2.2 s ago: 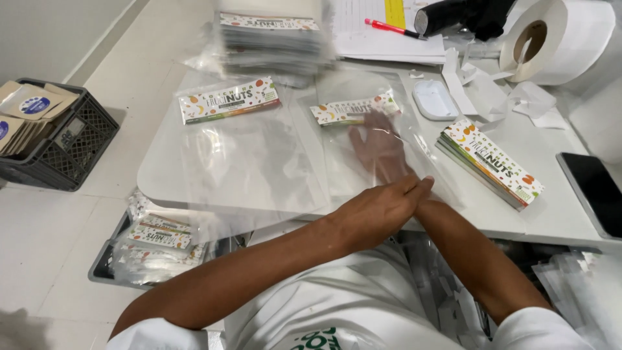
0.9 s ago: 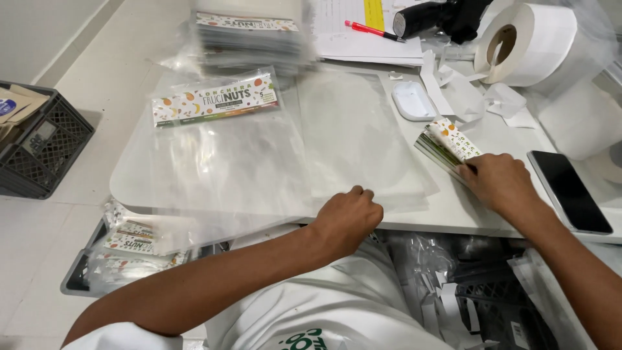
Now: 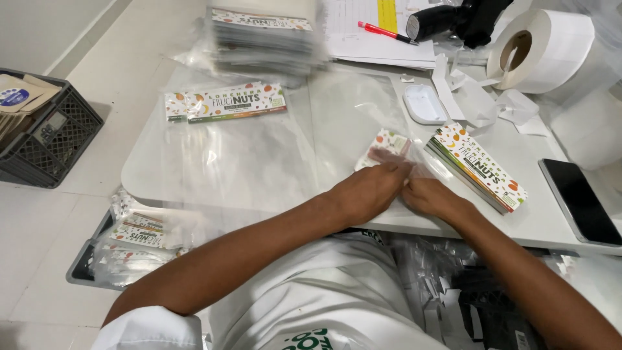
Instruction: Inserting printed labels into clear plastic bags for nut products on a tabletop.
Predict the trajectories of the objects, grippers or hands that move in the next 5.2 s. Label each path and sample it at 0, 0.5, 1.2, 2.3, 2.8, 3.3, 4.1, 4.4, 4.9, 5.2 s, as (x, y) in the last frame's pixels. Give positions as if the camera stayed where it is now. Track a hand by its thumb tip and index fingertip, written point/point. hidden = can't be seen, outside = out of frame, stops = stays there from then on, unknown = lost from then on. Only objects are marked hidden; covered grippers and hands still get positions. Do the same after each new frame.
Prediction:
clear plastic bag: (367, 141) (372, 152) (373, 153) (249, 159) (231, 164) (231, 164) (231, 164) (231, 164) (231, 164) hidden
printed FruciNuts label: (384, 156) (357, 118) (358, 107) (234, 91) (224, 101) (224, 101) (224, 101) (224, 101) (224, 101) hidden
clear plastic bag: hidden hidden hidden (367, 138) (366, 141) (361, 143) (372, 149) (367, 147) (301, 154) (233, 158)
printed FruciNuts label: (481, 165) (481, 165) (481, 165) (481, 165) (472, 159) (424, 253) (360, 112) (354, 108) (304, 91) (213, 87)
left hand: (396, 184)/(407, 172) (399, 192)/(419, 174) (399, 193)/(419, 185) (213, 152)/(199, 100) (358, 213)/(354, 180) (353, 190)/(361, 190) (401, 194)/(418, 180) (395, 193)/(411, 179) (301, 151)/(275, 112) (198, 162)/(176, 116)
right hand: (397, 187)/(396, 188) (354, 135)/(348, 114) (367, 123)/(371, 117) (399, 202)/(396, 190) (496, 185)/(494, 187) (425, 244)/(408, 219) (370, 132)/(370, 128) (351, 125)/(363, 113) (316, 172)/(315, 149) (407, 178)/(415, 174)

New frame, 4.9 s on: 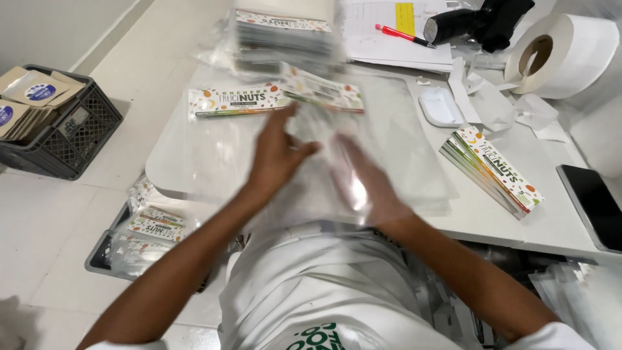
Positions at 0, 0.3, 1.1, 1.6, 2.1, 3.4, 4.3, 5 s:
clear plastic bag: (316, 151) (249, 154) (245, 149) (245, 149) (245, 149) hidden hidden hidden
printed FruciNuts label: (322, 89) (234, 84) (237, 92) (237, 92) (237, 92) hidden hidden hidden
clear plastic bag: (403, 141) (403, 141) (397, 139) (390, 139) (388, 137) (270, 152) (263, 157) (254, 166)
printed FruciNuts label: (500, 167) (500, 167) (486, 160) (501, 147) (398, 168) (271, 78) (241, 89) (245, 105)
pile of labelled plastic bags: (243, 165) (243, 165) (243, 165) (243, 165) (243, 165) (243, 165) (263, 160) (254, 168)
left hand: (317, 148)/(292, 110) (216, 157)/(197, 112) (350, 206)/(363, 211) (380, 186)/(385, 185) (403, 182)/(416, 172) (255, 136)/(239, 86) (236, 135)/(196, 96) (281, 249)/(299, 179)
right hand: (330, 170)/(329, 147) (420, 178)/(428, 174) (504, 189)/(501, 194) (510, 170)/(510, 158) (400, 178)/(391, 169) (330, 210)/(323, 188) (298, 128)/(308, 113) (293, 135)/(306, 115)

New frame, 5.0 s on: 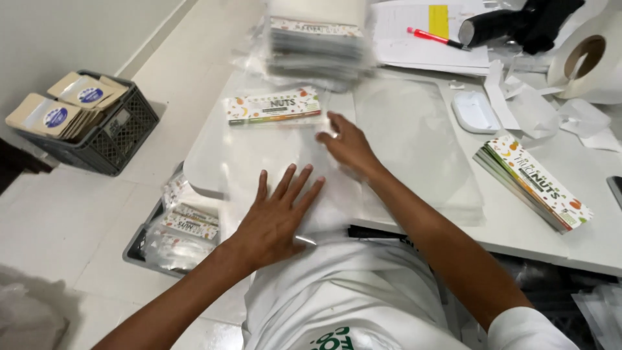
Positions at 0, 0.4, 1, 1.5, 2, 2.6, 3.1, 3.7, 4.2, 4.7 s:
printed FruciNuts label: (273, 106) (259, 101) (261, 100) (261, 100) (261, 100) (261, 100) (261, 100) hidden hidden hidden
clear plastic bag: (416, 146) (416, 146) (415, 145) (411, 148) (412, 143) (412, 156) (396, 160) (278, 161) (269, 158) (269, 158)
printed FruciNuts label: (539, 180) (539, 180) (528, 166) (535, 157) (439, 171) (397, 113) (388, 101) (268, 98) stops
printed FruciNuts label: hidden hidden hidden hidden (540, 172) (540, 172) (540, 172) (522, 165) (525, 160) (484, 241)
left hand: (304, 248)/(325, 179) (355, 232)/(347, 168) (375, 199)/(384, 204) (404, 193)/(407, 183) (425, 185)/(436, 180) (438, 200)/(464, 179) (387, 148)/(356, 121) (258, 152)/(241, 95) (392, 219)/(390, 224) (418, 194)/(393, 189)
right hand: (320, 136)/(332, 116) (464, 162)/(468, 155) (536, 188)/(543, 202) (543, 178)/(550, 186) (439, 189)/(419, 177) (385, 143)/(399, 121) (373, 148)/(389, 109) (530, 195)/(535, 200) (548, 185)/(548, 185) (469, 249)/(455, 224)

